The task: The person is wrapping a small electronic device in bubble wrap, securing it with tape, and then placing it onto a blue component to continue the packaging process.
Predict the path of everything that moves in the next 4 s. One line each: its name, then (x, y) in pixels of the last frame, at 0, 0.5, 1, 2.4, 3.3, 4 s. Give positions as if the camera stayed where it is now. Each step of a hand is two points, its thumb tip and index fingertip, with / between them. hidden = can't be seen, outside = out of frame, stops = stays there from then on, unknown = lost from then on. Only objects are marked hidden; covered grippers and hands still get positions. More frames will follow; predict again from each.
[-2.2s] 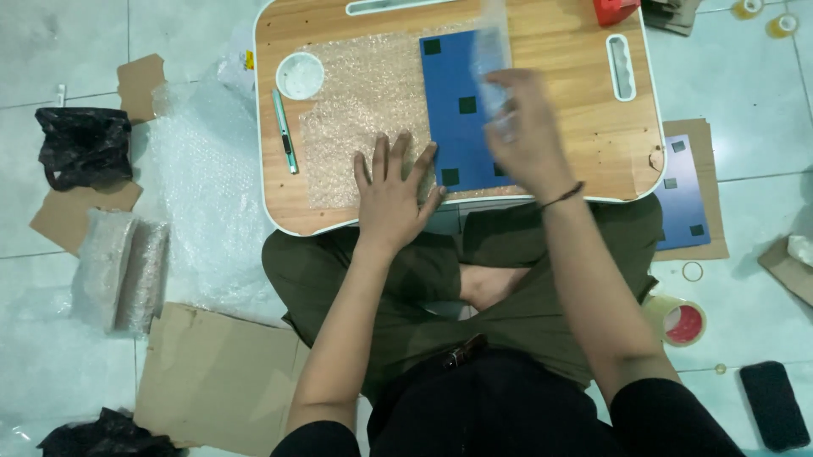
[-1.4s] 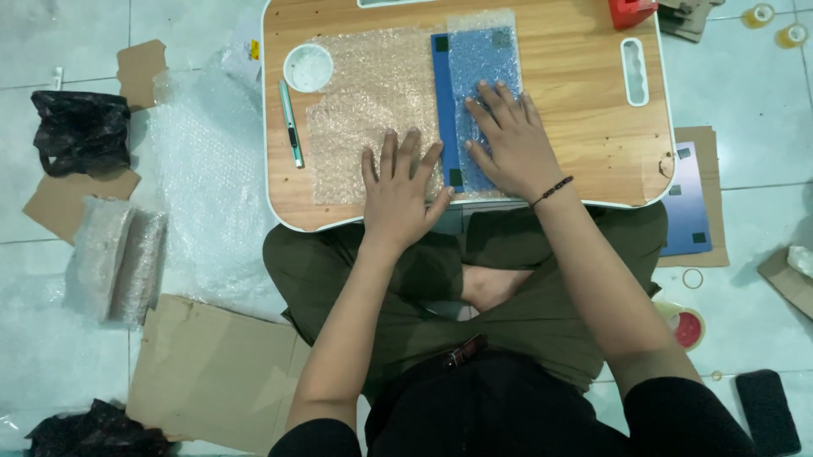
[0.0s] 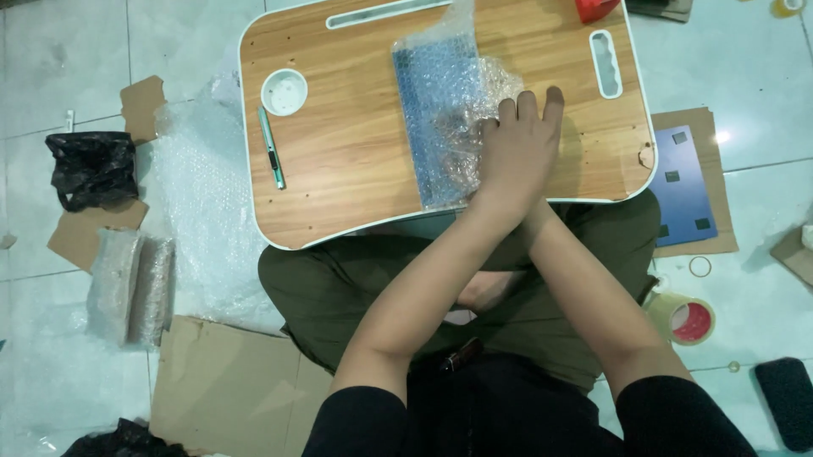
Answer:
clear bubble wrap sheet: (455, 112) (451, 110) (460, 109) (425, 120) (378, 128) (385, 128)
left hand: (543, 130)/(549, 89) (531, 112)/(551, 79) (560, 164)/(575, 124) (375, 164)/(374, 163) (407, 161)/(395, 128) (407, 159)/(399, 126)
right hand: (471, 148)/(484, 104) (506, 152)/(521, 118) (579, 133)/(567, 110) (559, 135)/(545, 125) (439, 125)/(435, 78) (432, 132)/(433, 82)

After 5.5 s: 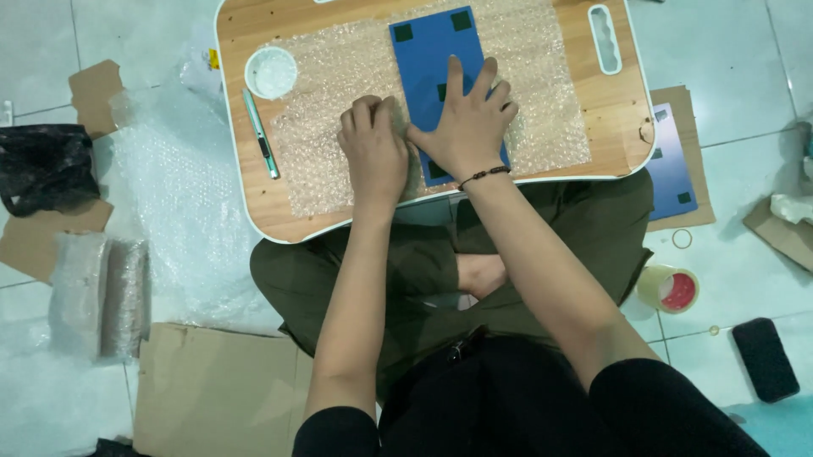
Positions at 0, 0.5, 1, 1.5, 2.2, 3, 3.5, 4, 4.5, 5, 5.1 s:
clear bubble wrap sheet: (419, 108) (419, 108) (419, 108) (419, 108) (419, 108) (419, 108) (409, 109) (400, 110) (402, 109) (396, 108) (395, 109)
blue plate with black square pads: (448, 95) (458, 95) (468, 97) (469, 95) (475, 92) (474, 93) (474, 93) (474, 93) (473, 97) stops
left hand: (393, 133)/(393, 101) (391, 135)/(392, 104) (392, 135)/(392, 105) (392, 135)/(391, 105) (392, 135)/(389, 104) (393, 135)/(391, 104) (394, 135)/(389, 104) (394, 136)/(390, 106) (438, 79)/(437, 53) (443, 95)/(443, 62) (433, 96)/(441, 63)
right hand: (414, 126)/(458, 57) (422, 121)/(478, 41) (432, 124)/(489, 43) (434, 123)/(491, 44) (438, 119)/(499, 42) (504, 89)/(547, 52) (530, 90)/(527, 62) (495, 126)/(473, 92) (512, 124)/(513, 109) (490, 131)/(492, 97) (492, 132)/(490, 97)

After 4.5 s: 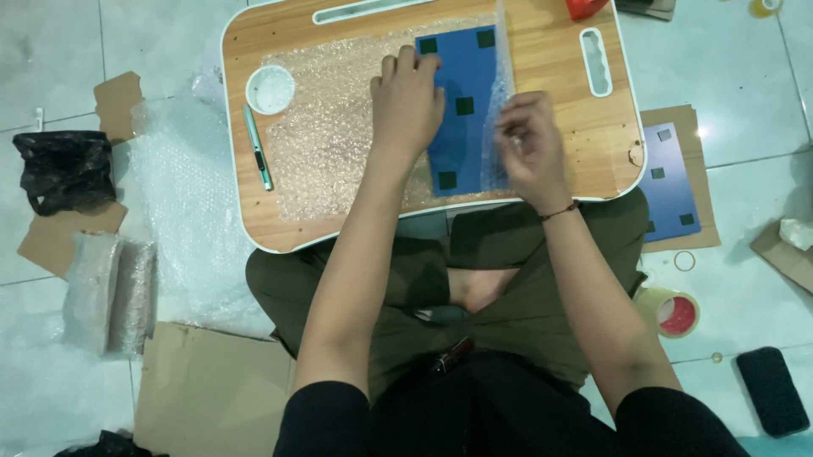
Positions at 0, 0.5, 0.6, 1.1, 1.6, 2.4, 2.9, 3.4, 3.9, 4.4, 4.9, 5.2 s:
left hand: (431, 92)/(431, 66) (438, 106)/(438, 74) (427, 107)/(436, 76) (448, 70)/(466, 37) (465, 76)/(460, 40) (446, 65)/(449, 31) (444, 69)/(444, 45) (444, 69)/(444, 41) (467, 192)/(465, 153) (470, 191)/(469, 160) stops
right hand: (501, 136)/(500, 122) (481, 143)/(484, 109) (483, 143)/(482, 109) (496, 142)/(482, 109) (472, 178)/(477, 107) (472, 177)/(477, 109) (470, 179)/(476, 110) (472, 178)/(476, 110) (480, 191)/(483, 127) (497, 190)/(503, 185) stops

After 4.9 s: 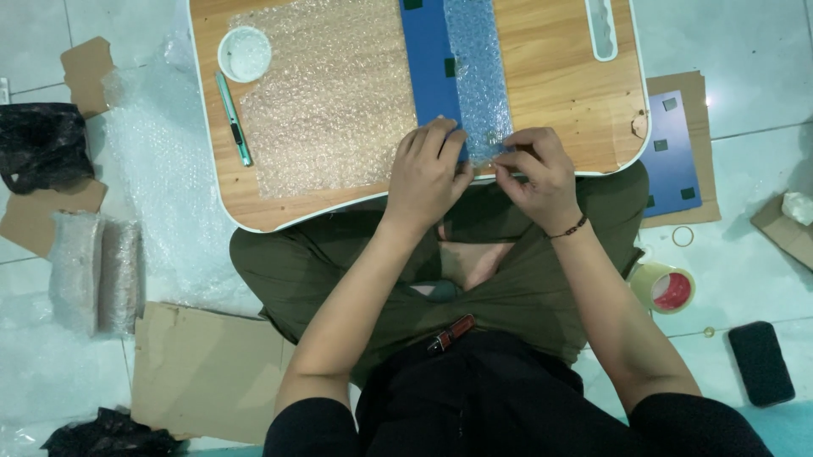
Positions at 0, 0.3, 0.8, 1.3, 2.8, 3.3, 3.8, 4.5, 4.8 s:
left hand: (466, 159)/(461, 132) (466, 157)/(461, 133) (449, 150)/(459, 126) (476, 83)/(468, 55) unknown
right hand: (494, 157)/(499, 159) (495, 157)/(499, 160) (486, 164)/(496, 158) (497, 162)/(497, 141) outside outside outside outside outside

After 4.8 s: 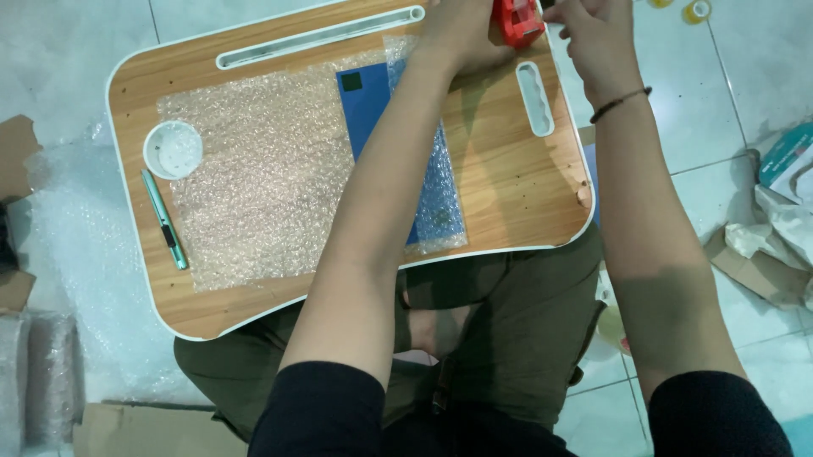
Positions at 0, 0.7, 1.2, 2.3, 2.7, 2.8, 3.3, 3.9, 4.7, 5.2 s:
small piece of clear tape: hidden hidden hidden hidden hidden hidden hidden (544, 32) (524, 110) (474, 199)
left hand: (516, 53)/(501, 0) (513, 57)/(504, 4) (516, 54)/(503, 2) (513, 63)/outside (513, 59)/outside (513, 61)/outside (512, 55)/outside (513, 53)/outside (484, 41)/(493, 25) (470, 200)/(462, 200)
right hand: (557, 13)/(552, 8) (541, 36)/(555, 2) (544, 47)/(573, 5) outside (537, 17)/outside (536, 23)/outside (545, 32)/outside (532, 38)/outside (539, 109)/(606, 38) (479, 196)/(513, 125)

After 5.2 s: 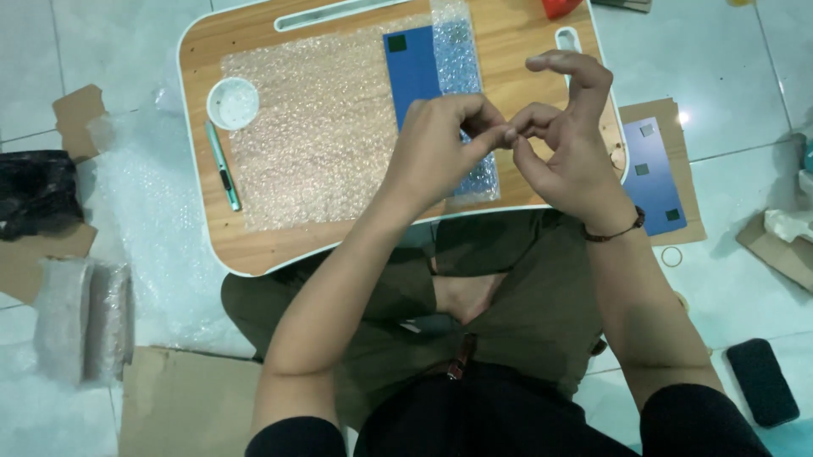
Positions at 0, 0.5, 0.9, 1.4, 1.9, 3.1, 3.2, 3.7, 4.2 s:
small piece of clear tape: (512, 135) (479, 157) (436, 160) (444, 165) stops
left hand: (508, 136)/(500, 138) (470, 169)/(475, 152) (431, 164)/(429, 152) (432, 169)/(427, 162) (433, 168)/(426, 167) (436, 171)/(423, 173) (435, 171)/(421, 173) (431, 169)/(421, 167) (432, 169)/(419, 166)
right hand: (517, 137)/(552, 56) (487, 165)/(515, 80) (467, 182)/(470, 138) (452, 185)/(466, 121) (454, 184)/(462, 123) (453, 178)/(464, 110) (451, 179)/(465, 112) (455, 170)/(466, 110) (454, 163)/(467, 100)

